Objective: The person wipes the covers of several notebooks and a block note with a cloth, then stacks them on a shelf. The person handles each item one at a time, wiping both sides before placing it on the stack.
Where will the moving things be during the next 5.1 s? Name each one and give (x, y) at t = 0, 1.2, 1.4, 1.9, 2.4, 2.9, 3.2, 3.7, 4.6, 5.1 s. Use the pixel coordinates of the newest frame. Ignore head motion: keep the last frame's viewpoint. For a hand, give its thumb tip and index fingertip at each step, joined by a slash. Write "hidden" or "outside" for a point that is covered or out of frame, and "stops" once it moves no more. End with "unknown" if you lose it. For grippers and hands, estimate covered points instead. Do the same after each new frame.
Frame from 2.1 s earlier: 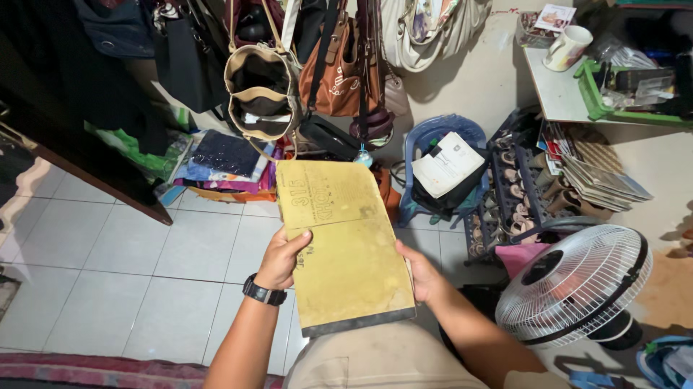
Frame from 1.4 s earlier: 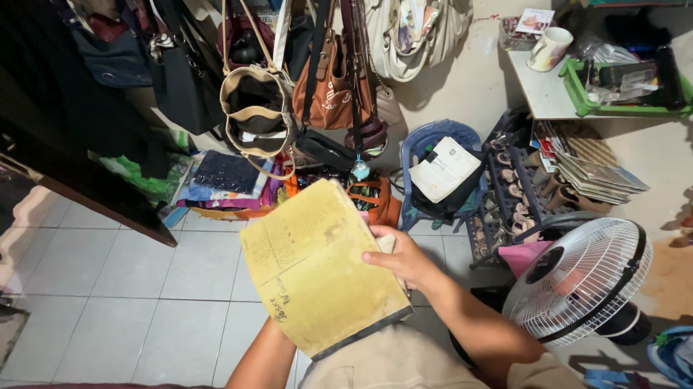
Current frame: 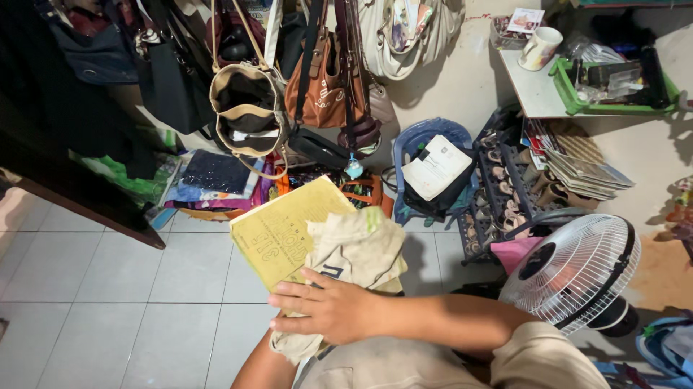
yellow notebook with black spine: hidden (317, 267) (318, 258) (300, 261) (277, 274) (269, 225) (288, 226) (309, 243) (346, 258) (391, 254)
beige printed cloth: (346, 265) (397, 277) (402, 272) (362, 200) (349, 274) (338, 259) (354, 272) (354, 283) (413, 293) (444, 287)
right hand: (318, 323)/(277, 314) (378, 269)/(369, 260) (379, 271)/(373, 253) (353, 229)/(357, 189) (342, 303)/(334, 278) (347, 266)/(349, 238) (322, 288)/(310, 263) (292, 315)/(265, 296) (404, 252)/(407, 215) (439, 244)/(441, 221)

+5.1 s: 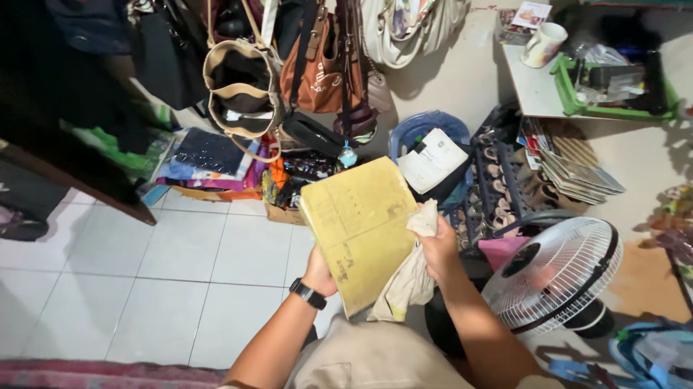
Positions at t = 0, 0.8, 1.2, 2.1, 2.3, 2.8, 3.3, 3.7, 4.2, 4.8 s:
yellow notebook with black spine: (362, 233) (354, 223) (354, 221) (356, 218) (359, 214) (351, 214) (354, 215) (356, 216) (343, 223) (332, 212)
beige printed cloth: (412, 270) (378, 229) (383, 226) (385, 228) (395, 233) (386, 239) (383, 237) (384, 238) (389, 262) (377, 221)
left hand: (334, 226)/(362, 222) (348, 237)/(350, 219) (350, 243)/(355, 225) (350, 235)/(356, 215) (348, 229)/(352, 205) (344, 234)/(344, 209) (344, 232)/(344, 208) (346, 233)/(348, 210) (324, 233)/(329, 213) (328, 224)/(329, 199)
right hand: (411, 227)/(417, 206) (377, 223)/(391, 189) (370, 199)/(386, 166) (377, 206)/(391, 176) (343, 246)/(340, 211) (333, 255)/(329, 222) (344, 242)/(340, 213) (351, 236)/(350, 203) (397, 209)/(392, 198) (339, 236)/(332, 205)

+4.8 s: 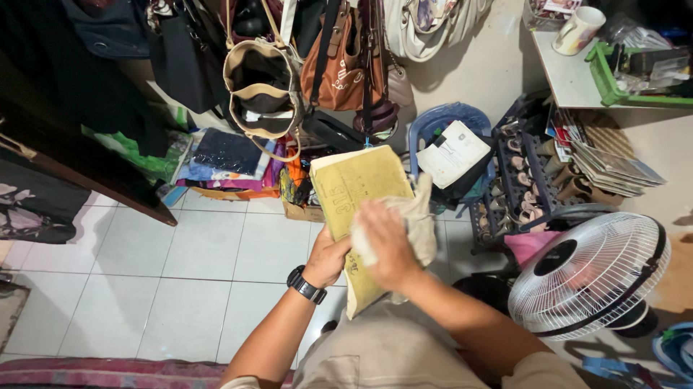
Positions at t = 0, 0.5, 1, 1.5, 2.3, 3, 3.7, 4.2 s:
yellow notebook with black spine: (363, 221) (367, 230) (390, 236) (436, 249) (458, 262) (474, 215) (599, 52) outside
beige printed cloth: (406, 227) (408, 230) (525, 238) (599, 289) (632, 297) stops
left hand: (359, 234)/(358, 208) (363, 246)/(363, 218) (371, 246)/(374, 220) (414, 251)/(422, 227) (433, 265)/(439, 238) (445, 194)/(458, 176) (467, 54)/(478, 62) (588, 39)/outside
right hand: (370, 246)/(363, 214) (364, 251)/(360, 218) (593, 238)/(595, 219) (673, 319)/outside outside (522, 246)/(505, 218) (644, 70)/(667, 49) outside

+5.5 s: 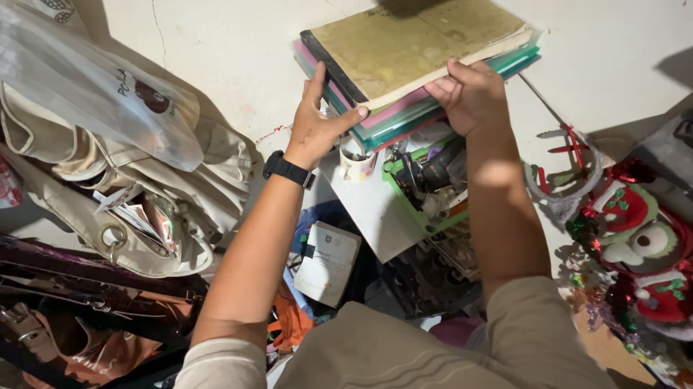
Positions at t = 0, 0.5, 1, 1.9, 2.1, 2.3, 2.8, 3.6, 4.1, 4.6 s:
yellow notebook with black spine: (414, 49) (412, 53) (408, 49) (399, 53) (401, 53) (384, 81) (384, 81) hidden hidden hidden
left hand: (364, 113)/(321, 65) (364, 123)/(324, 73) (360, 145)/(334, 96) (352, 147)/(330, 103) (331, 155)/(316, 118) (308, 171)/(300, 146) (271, 310)/(269, 298) (288, 348)/(285, 343) (306, 318)/(301, 313) (311, 328)/(309, 330)
right hand: (455, 59)/(445, 53) (444, 83)/(482, 56) (381, 105)/(392, 78) (451, 52)/(467, 37) (454, 50)/(464, 40) (441, 68)/(448, 49) (279, 304)/(280, 293) (325, 290)/(329, 298) (315, 276)/(326, 285) (322, 267)/(326, 265)

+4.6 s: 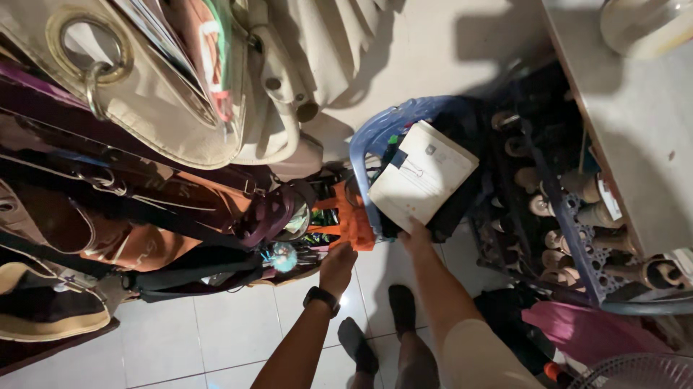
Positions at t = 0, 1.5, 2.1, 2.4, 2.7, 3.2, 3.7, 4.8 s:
white paper stack with binder clip: (423, 176) (425, 175) (422, 174) (416, 181) (384, 256) (313, 354) outside outside
left hand: (355, 253)/(351, 253) (345, 285)/(340, 276) (343, 289)/(339, 279) (336, 295)/(333, 286) (283, 300)/(298, 291) (279, 342)/(292, 318) outside outside
right hand: (404, 193)/(408, 190) (417, 192)/(426, 185) (419, 186)/(421, 177) (421, 205)/(422, 191) (404, 296)/(398, 277) outside outside outside

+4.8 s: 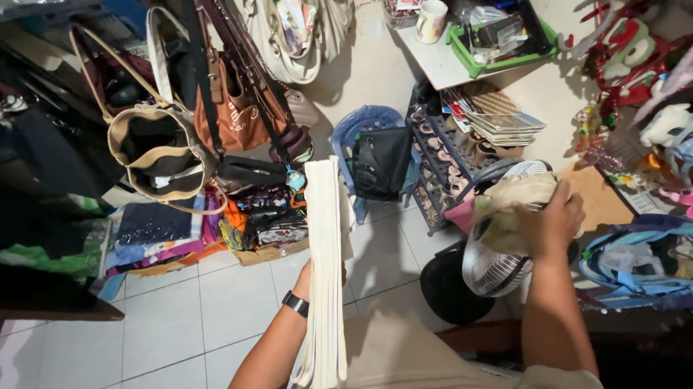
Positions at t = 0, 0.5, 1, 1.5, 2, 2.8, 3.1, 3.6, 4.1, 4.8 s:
beige printed cloth: (511, 211) (512, 218) (529, 181) (487, 207) (359, 315) (413, 220) (365, 270) (369, 182) (286, 225) (385, 181)
white paper stack with binder clip: (325, 270) (319, 265) (326, 250) (295, 258) (280, 256) (291, 238) (281, 241) (274, 237) (301, 258) (273, 230)
left hand: (325, 250)/(334, 260) (309, 248)/(327, 248) (311, 246)/(333, 247) (302, 254)/(309, 263) (293, 254)/(296, 262) (275, 243)/(300, 236) (265, 249)/(290, 240) (257, 247)/(281, 232) (276, 257)/(291, 242) (258, 250)/(251, 232)
right hand: (515, 208)/(562, 183) (508, 248)/(554, 206) (573, 179)/(570, 169) (453, 195)/(459, 182) (404, 333)/(410, 323) (375, 241)/(379, 222) (381, 267)/(385, 252) (385, 238)/(395, 186) (291, 251)/(280, 222) (391, 188)/(393, 170)

